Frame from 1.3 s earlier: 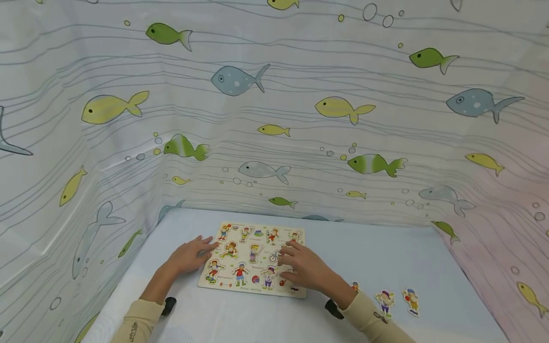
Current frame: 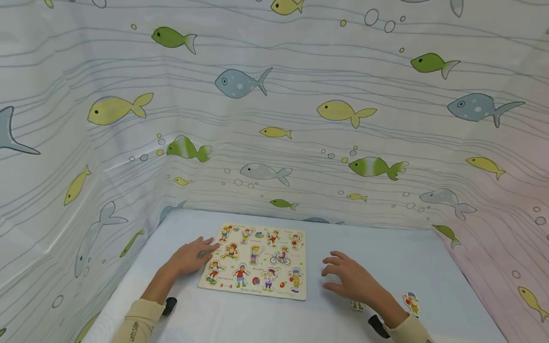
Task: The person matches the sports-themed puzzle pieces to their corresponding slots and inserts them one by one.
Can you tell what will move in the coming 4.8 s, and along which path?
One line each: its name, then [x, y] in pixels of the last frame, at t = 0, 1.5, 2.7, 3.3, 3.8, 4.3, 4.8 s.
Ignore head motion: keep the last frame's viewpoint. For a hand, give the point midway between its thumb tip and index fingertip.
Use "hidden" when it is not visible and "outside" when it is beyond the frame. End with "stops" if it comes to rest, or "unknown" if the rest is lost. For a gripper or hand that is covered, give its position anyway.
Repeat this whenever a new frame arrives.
red-shirted skater puzzle piece: [357, 302] [357, 302] [351, 296] [333, 285] [317, 276] [296, 272] [276, 268]
right hand: [319, 285] [352, 301] [348, 296] [331, 287] [313, 278] [293, 272] [273, 270]

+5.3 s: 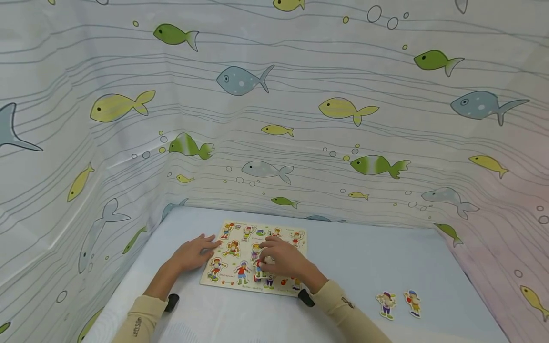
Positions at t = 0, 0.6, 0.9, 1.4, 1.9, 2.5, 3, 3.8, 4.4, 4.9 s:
red-shirted skater puzzle piece: [260, 270] [245, 273] stops
right hand: [256, 268] [240, 269] [236, 273] [236, 272] [235, 273] [246, 268] [261, 270] [291, 273] [320, 274] [342, 279]

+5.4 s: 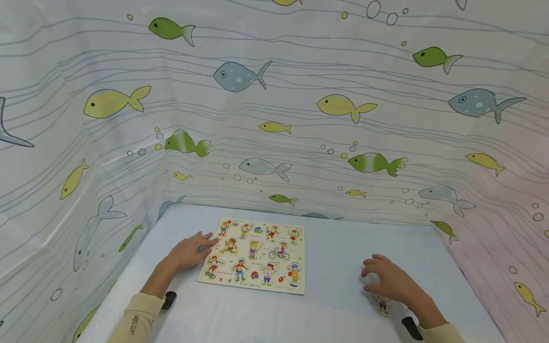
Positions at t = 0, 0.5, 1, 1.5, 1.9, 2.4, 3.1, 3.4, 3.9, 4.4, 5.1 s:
purple-capped child puzzle piece: [383, 302] [383, 302] [383, 302] [383, 302] [377, 298] [356, 289] [330, 275] [315, 272] [295, 273] [277, 269] [268, 273]
right hand: [360, 288] [374, 298] [378, 302] [378, 302] [374, 300] [354, 288] [325, 276] [311, 273] [290, 270] [271, 269] [263, 276]

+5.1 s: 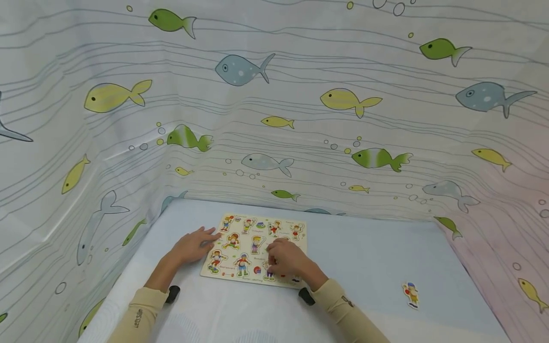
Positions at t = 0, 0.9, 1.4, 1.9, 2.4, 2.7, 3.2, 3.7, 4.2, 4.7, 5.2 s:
yellow-clad basketball player puzzle piece: [411, 293] [411, 293] [411, 293] [411, 293] [411, 293] [411, 293] [411, 293] [411, 293] [413, 297] [395, 292] [375, 282]
right hand: [265, 272] [282, 261] [310, 264] [338, 267] [367, 276] [382, 284] [400, 293] [408, 296] [408, 297] [390, 293] [371, 284]

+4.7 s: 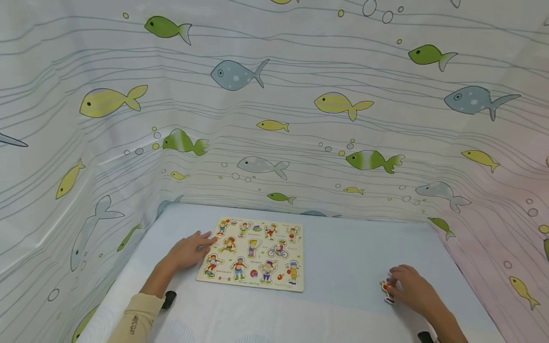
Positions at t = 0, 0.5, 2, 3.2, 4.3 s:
yellow-clad basketball player puzzle piece: [389, 291] [370, 281] [308, 268] [294, 272] [293, 272]
right hand: [386, 294] [367, 284] [303, 270] [288, 274] [287, 272]

